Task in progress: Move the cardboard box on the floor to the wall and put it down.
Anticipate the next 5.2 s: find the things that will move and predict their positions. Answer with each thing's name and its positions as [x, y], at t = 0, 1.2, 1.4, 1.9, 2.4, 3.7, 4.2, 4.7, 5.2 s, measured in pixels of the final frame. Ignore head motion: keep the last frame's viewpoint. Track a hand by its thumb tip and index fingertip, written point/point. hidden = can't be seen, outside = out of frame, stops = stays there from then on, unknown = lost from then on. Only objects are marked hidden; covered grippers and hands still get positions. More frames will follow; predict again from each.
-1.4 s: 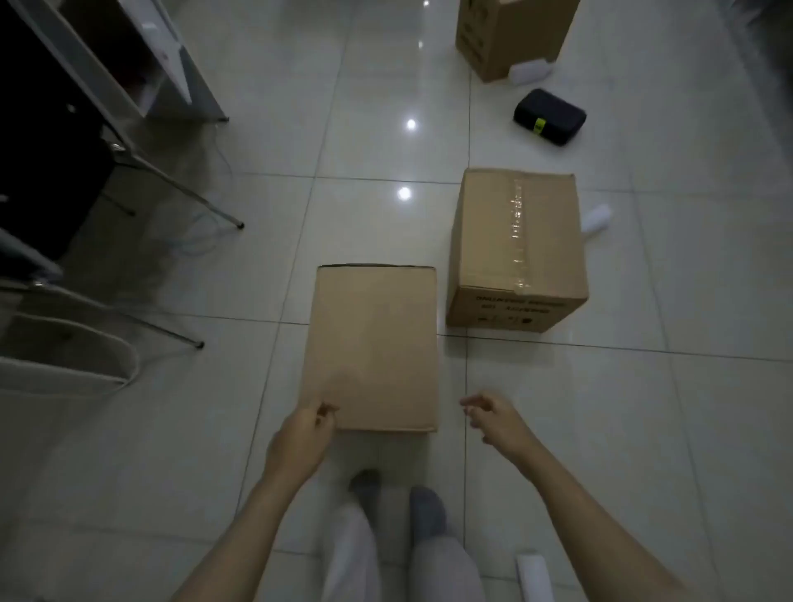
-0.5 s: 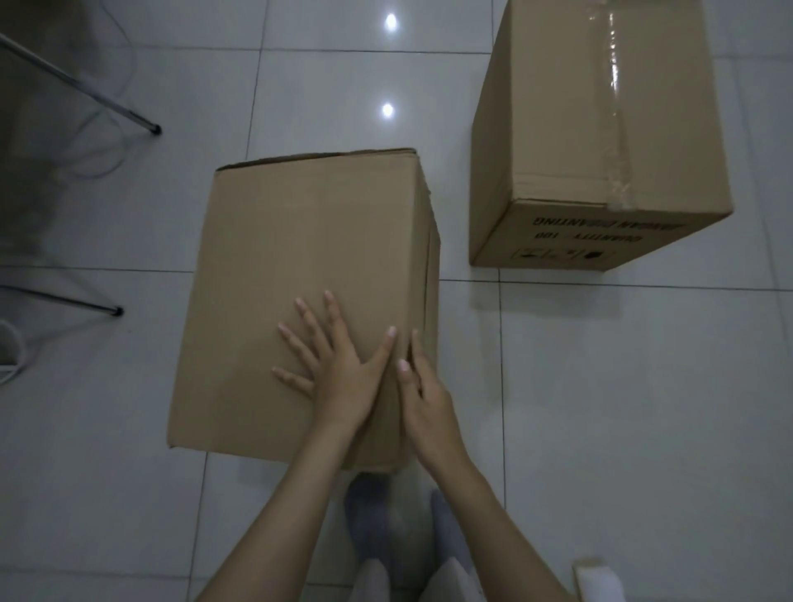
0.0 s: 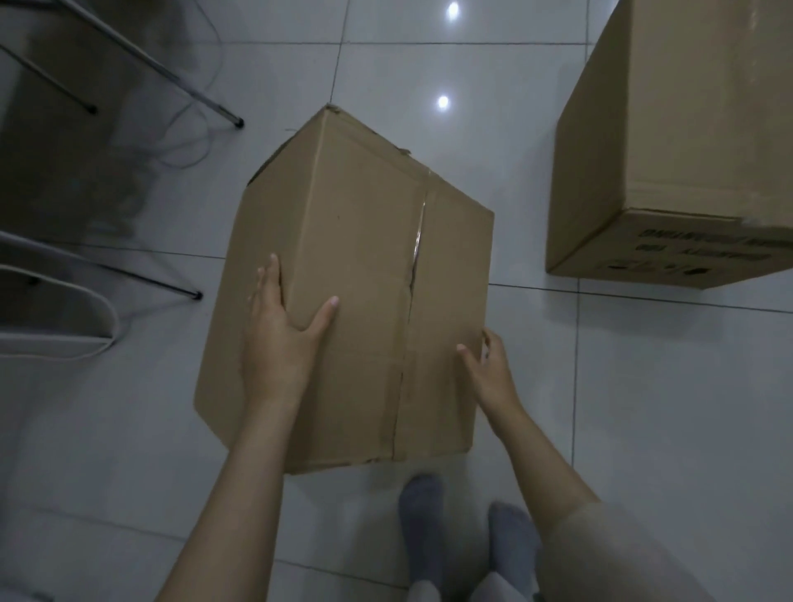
brown cardboard box: [353, 298] [662, 466] outside outside outside outside outside stops
brown cardboard box: [682, 143] [682, 143] [682, 143] [682, 143] [682, 143] [682, 143] [682, 143] [679, 167] [662, 181]
left hand: [337, 294]/[266, 248] outside/[752, 440] outside outside outside outside outside outside [742, 245]/[657, 241]
right hand: [457, 346]/[482, 330] outside outside unknown

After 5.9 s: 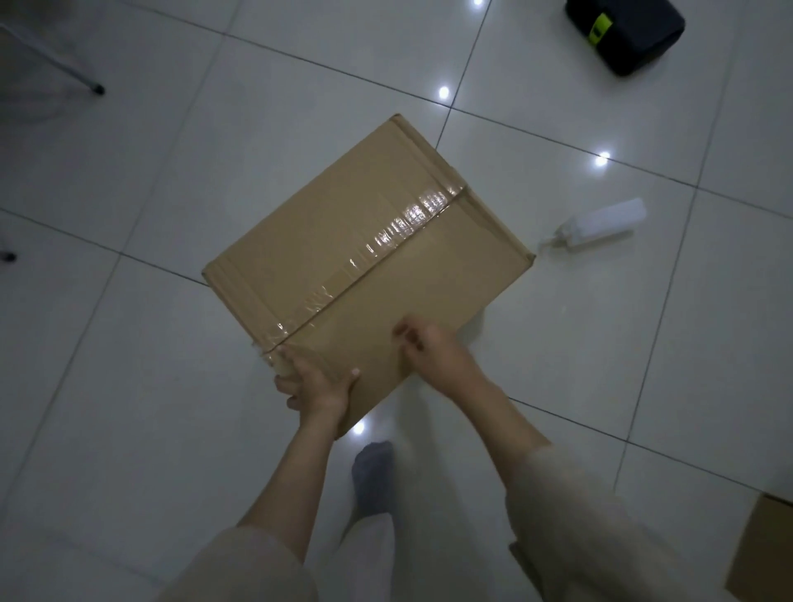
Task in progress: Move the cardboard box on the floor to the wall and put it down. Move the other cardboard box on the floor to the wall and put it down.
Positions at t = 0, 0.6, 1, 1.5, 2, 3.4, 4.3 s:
brown cardboard box: [368, 267] [348, 266] [395, 293] [697, 300] outside outside outside
left hand: [357, 370]/[280, 348] [294, 330]/[212, 306] [346, 318]/[261, 299] outside outside outside unknown
right hand: [415, 332]/[403, 321] [449, 274]/[484, 250] [549, 318]/[567, 307] outside outside outside unknown

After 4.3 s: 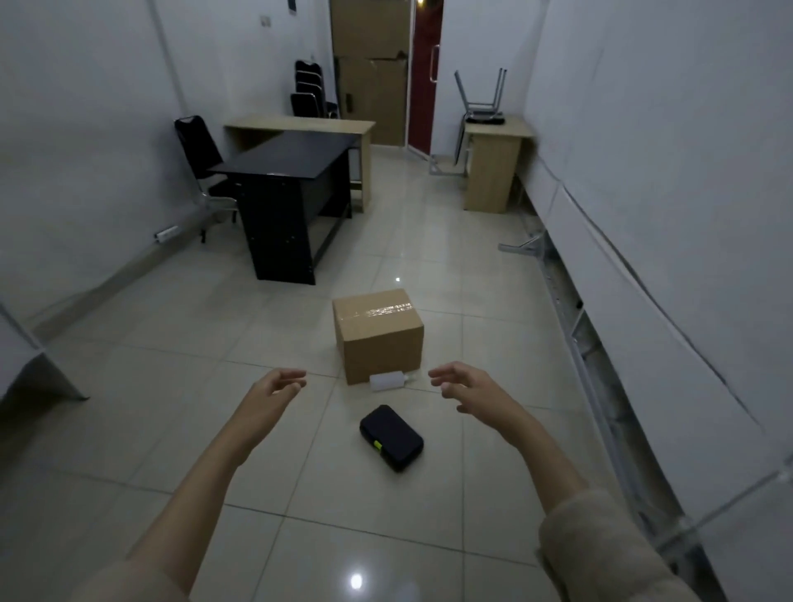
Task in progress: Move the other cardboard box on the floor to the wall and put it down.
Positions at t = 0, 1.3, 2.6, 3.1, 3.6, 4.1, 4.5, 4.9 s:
brown cardboard box: [378, 333] [378, 333] [375, 334] [423, 319] [548, 418] [581, 527] [588, 532] [579, 524]
left hand: [297, 382]/[308, 373] [295, 240]/[301, 240] [358, 321]/[341, 315] [400, 311]/[391, 295] [499, 376]/[505, 357] [533, 449]/[555, 436] [535, 459]/[548, 448] [502, 423]/[510, 418]
right hand: [442, 381]/[428, 374] [383, 248]/[377, 244] [406, 325]/[420, 326] [449, 332]/[463, 331] [549, 439]/[569, 451] [570, 551]/[594, 579] [574, 557]/[586, 593] [510, 478]/[511, 483]

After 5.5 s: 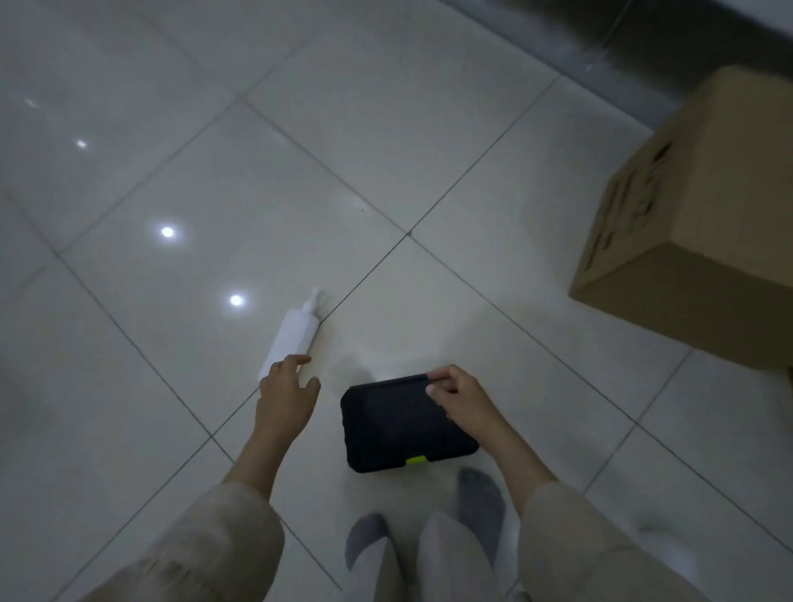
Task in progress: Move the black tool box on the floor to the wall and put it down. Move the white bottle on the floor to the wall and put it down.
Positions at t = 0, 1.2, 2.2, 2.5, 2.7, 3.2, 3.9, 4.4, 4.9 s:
black tool box with green latch: [406, 423] [433, 379] [523, 188] [521, 204] [525, 201] [519, 198] stops
white pump bottle: [292, 338] [292, 338] [292, 338] [292, 338] [292, 338] [292, 338] [293, 351] [309, 235] [481, 82]
left hand: [312, 380]/[306, 360] [400, 348]/[367, 333] [501, 128]/[478, 128] [502, 153]/[484, 154] [504, 152]/[485, 154] [394, 183]/[388, 181] [315, 353]/[285, 340] [325, 234]/[296, 235] [404, 130]/[384, 114]
right hand: [424, 390]/[422, 382] [472, 352]/[499, 341] [575, 145]/[595, 159] [566, 176]/[583, 186] [560, 188]/[583, 192] [444, 194]/[440, 178] [326, 294]/[317, 288] [300, 233]/[311, 213] [468, 86]/[500, 56]

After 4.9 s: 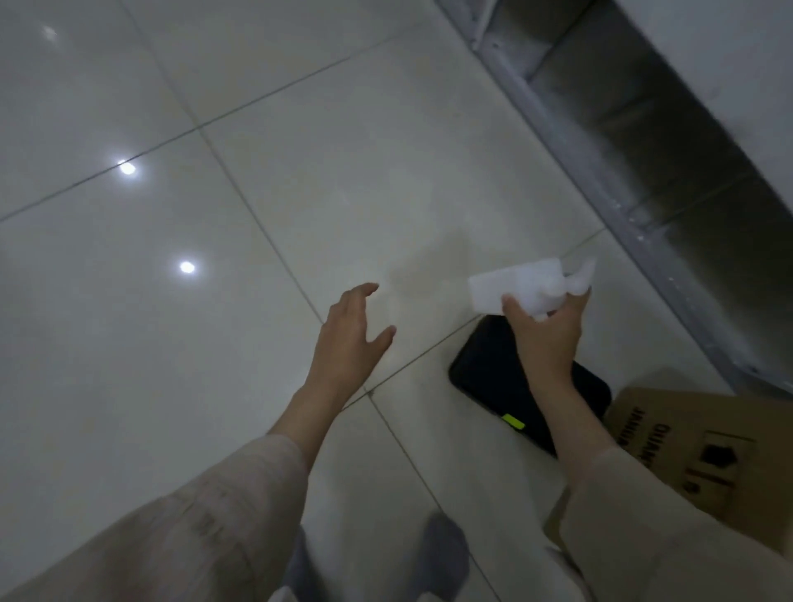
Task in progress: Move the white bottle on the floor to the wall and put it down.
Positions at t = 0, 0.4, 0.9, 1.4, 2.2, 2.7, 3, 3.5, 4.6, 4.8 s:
white pump bottle: [523, 287] [605, 332] [606, 325] stops
left hand: [395, 322]/[374, 280] [466, 336]/[464, 309] [499, 336]/[502, 316] [699, 462]/[709, 432] unknown
right hand: [505, 295]/[562, 267] [589, 340]/[637, 331] [602, 353]/[633, 345] outside/[787, 516] unknown

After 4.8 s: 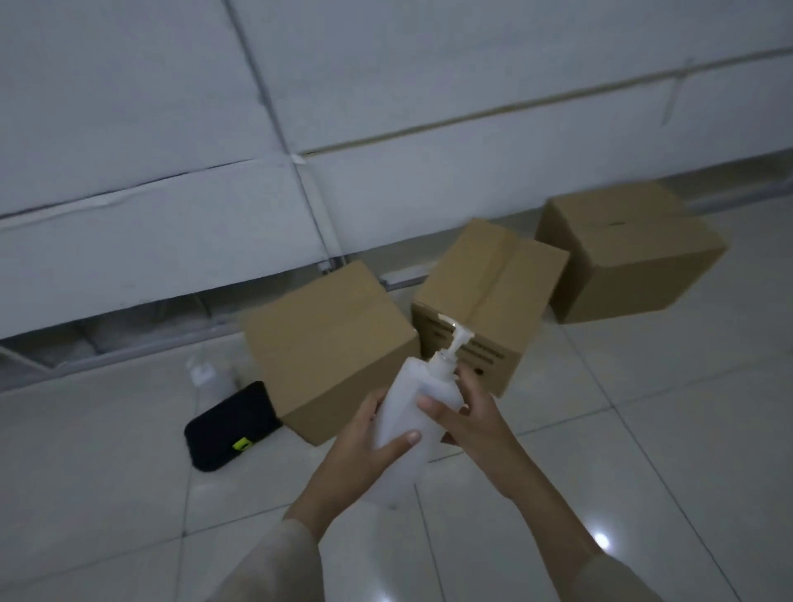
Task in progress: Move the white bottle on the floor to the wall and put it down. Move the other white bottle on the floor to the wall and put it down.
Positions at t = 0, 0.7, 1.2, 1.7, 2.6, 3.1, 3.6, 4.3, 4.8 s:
white pump bottle: [409, 425] outside [103, 336] [196, 333] [232, 360] [232, 360] hidden hidden hidden
left hand: [423, 435]/[408, 395] outside outside [135, 362]/[145, 357] [158, 381]/[168, 378] [64, 214]/[81, 211] [34, 68]/[57, 67] unknown
right hand: [418, 402]/[426, 365] outside [92, 344]/[124, 312] [190, 341]/[209, 319] [216, 367]/[237, 343] [154, 228]/[162, 218] [157, 108]/[174, 92] unknown

